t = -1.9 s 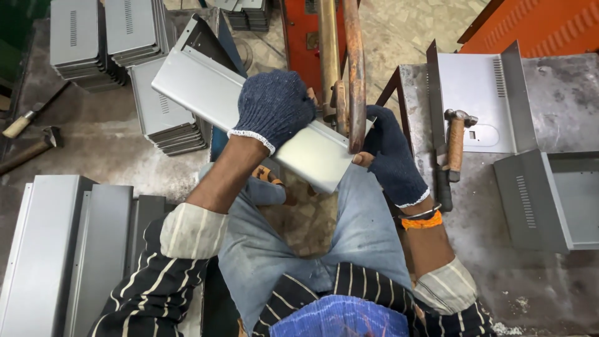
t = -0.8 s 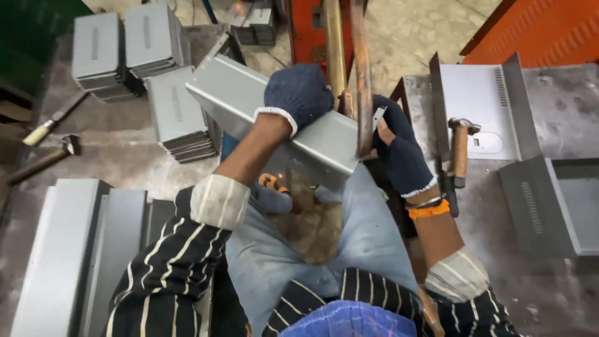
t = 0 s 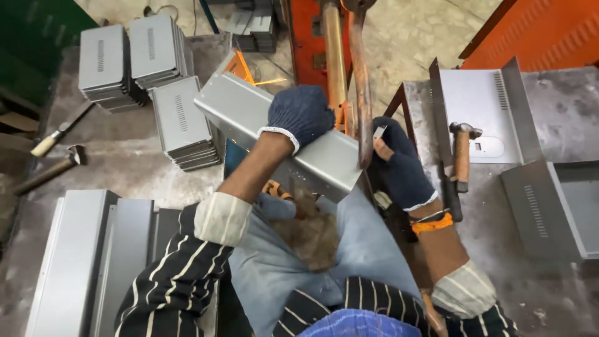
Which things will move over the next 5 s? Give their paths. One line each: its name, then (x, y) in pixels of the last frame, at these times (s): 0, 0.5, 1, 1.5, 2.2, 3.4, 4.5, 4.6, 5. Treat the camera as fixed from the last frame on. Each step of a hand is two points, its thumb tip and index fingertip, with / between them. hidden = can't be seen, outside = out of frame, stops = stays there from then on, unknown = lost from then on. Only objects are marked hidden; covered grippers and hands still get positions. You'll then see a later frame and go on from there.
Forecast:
grey sheet-metal enclosure: (281, 136) (327, 199) outside outside outside outside hidden hidden hidden
grey folded sheet-metal chassis: (73, 262) (73, 262) (73, 262) (73, 262) (73, 262) (73, 262) outside outside (230, 221)
left hand: (329, 108)/(319, 107) (379, 174)/(361, 177) outside (539, 238)/(511, 228) (535, 219)/(524, 217) (308, 168)/(306, 164) (167, 203)/(167, 180) (189, 201)/(195, 184) (266, 204)/(190, 165)
right hand: (377, 134)/(372, 119) (450, 151)/(417, 162) outside outside (595, 165)/outside (318, 190)/(313, 181) (174, 210)/(152, 163) (197, 206)/(198, 149) (327, 146)/(439, 76)

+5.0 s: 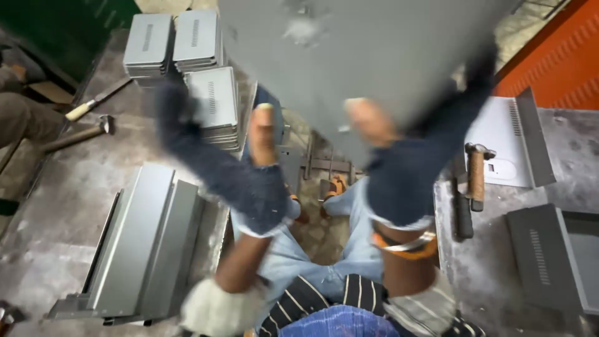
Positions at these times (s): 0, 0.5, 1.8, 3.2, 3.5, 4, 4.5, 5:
grey folded sheet-metal chassis: (356, 56) (522, 139) (411, 111) (421, 96) (433, 78) (434, 71) (435, 81) (415, 95)
grey vented end plate: (212, 96) (212, 96) (241, 83) (330, 132) (343, 111) (346, 106) (350, 117) (355, 168)
left hand: (312, 143)/(261, 95) (466, 184)/(463, 183) (250, 104)/(240, 102) (371, 188)/(328, 133) (376, 170)/(337, 111) (377, 159)/(341, 99) (376, 161)/(342, 106) (310, 117)/(314, 99)
right hand: (363, 111)/(466, 61) (475, 191)/(465, 185) (399, 166)/(397, 158) (403, 156)/(397, 146) (407, 138)/(401, 130) (407, 129)/(400, 121) (406, 134)/(400, 128) (424, 156)/(420, 145)

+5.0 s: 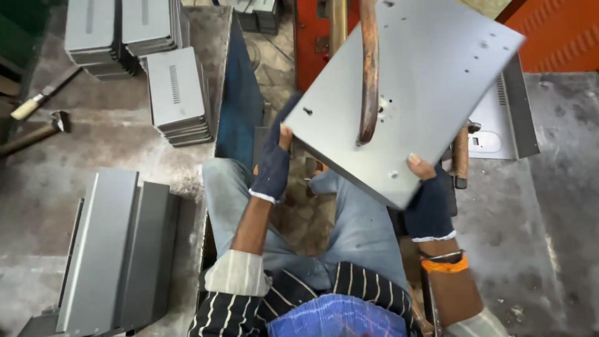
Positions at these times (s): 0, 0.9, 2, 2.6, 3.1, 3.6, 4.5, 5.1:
grey folded sheet-metal chassis: (402, 98) (424, 87) (420, 76) (390, 75) (357, 73) (349, 66) (390, 167) (454, 120)
grey vented end plate: (342, 173) (394, 175) (414, 169) (376, 163) (341, 158) (325, 149) (329, 167) (347, 152)
left hand: (288, 125)/(293, 100) (329, 142)/(346, 123) (370, 162)/(354, 123) (321, 153)/(309, 122) (292, 148)/(282, 129) (270, 131)/(276, 129) (348, 127)/(332, 101) (355, 156)/(348, 107)
right hand: (414, 159)/(410, 145) (472, 141)/(457, 133) (482, 118)/(454, 110) (445, 125)/(433, 122) (414, 118)/(399, 110) (395, 121)/(384, 116) (390, 119)/(393, 112) (390, 100)/(407, 116)

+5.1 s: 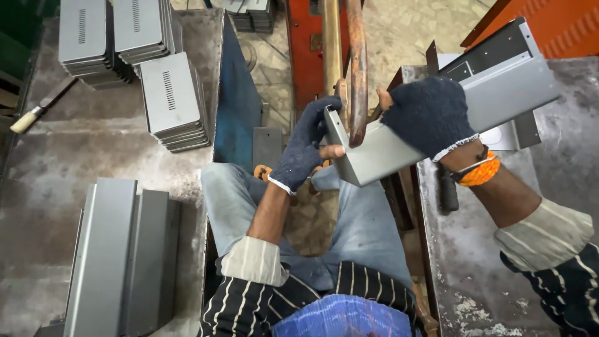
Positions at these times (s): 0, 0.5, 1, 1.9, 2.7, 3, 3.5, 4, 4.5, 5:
grey folded sheet-metal chassis: (445, 112) (445, 120) (443, 123) (429, 104) (356, 205) (352, 204) (288, 165) (264, 117) stops
grey vented end plate: (339, 150) (340, 156) (341, 163) (334, 143) (321, 194) (352, 192) (374, 189) hidden hidden hidden
left hand: (346, 153)/(337, 104) (346, 158)/(334, 113) (343, 163)/(333, 121) (321, 106)/(328, 99) (271, 156)/(288, 155) (277, 156)/(272, 174) (341, 158)/(325, 161) (328, 111)/(321, 105) stops
right hand: (379, 95)/(398, 111) (378, 103)/(395, 117) (378, 111)/(399, 124) (376, 92)/(391, 96) (398, 146)/(403, 174) (456, 178)/(436, 174) (406, 169)/(411, 143) (355, 163)/(362, 113) (349, 160)/(359, 115) (352, 162)/(361, 120)

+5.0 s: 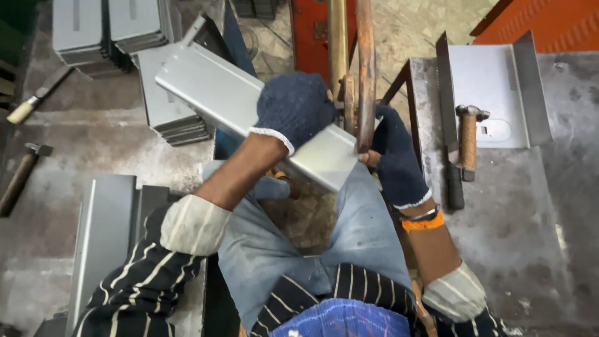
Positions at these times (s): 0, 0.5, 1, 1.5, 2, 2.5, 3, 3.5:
grey folded sheet-metal chassis: (262, 112) (272, 117) (274, 104) (276, 112) (346, 236) outside outside outside
grey vented end plate: hidden hidden hidden hidden (457, 243) (523, 225) (578, 209) (578, 209)
flat metal file with black handle: (450, 145) (450, 145) (450, 145) (450, 145) (450, 145) (450, 145) (450, 145) (476, 129)
left hand: (328, 101)/(319, 100) (338, 88)/(327, 86) (342, 77)/(329, 79) (343, 94)/(327, 94) (428, 203)/(390, 216) (571, 304)/outside (465, 206)/(448, 207) (340, 155)/(337, 163)
right hand: (355, 159)/(366, 114) (378, 112)/(371, 95) (382, 108)/(376, 92) (386, 120)/(381, 103) (463, 158)/(444, 188) outside (533, 187)/(563, 185) (485, 163)/(479, 164)

